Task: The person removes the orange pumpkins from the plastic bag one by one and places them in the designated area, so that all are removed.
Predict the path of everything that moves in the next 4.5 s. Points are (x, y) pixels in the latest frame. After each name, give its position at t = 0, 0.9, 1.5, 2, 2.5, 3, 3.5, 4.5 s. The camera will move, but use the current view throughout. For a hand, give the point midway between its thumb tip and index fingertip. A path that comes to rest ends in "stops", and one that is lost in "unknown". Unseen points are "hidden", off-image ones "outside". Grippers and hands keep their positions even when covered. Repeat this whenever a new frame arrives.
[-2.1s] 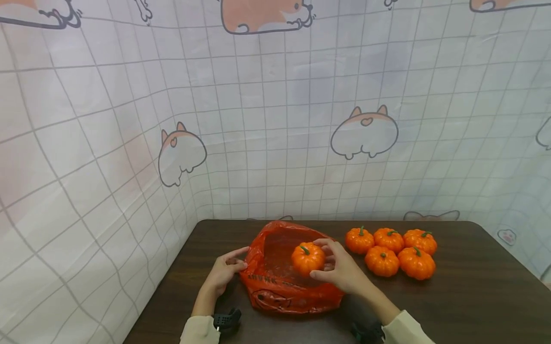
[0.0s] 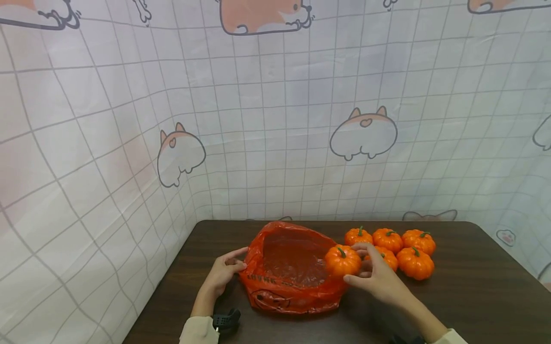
small orange pumpkin: (342, 261) (355, 268) (374, 275) (389, 284) (399, 287) (408, 287) stops
right hand: (344, 257) (357, 262) (376, 271) (391, 279) (400, 281) (409, 281) stops

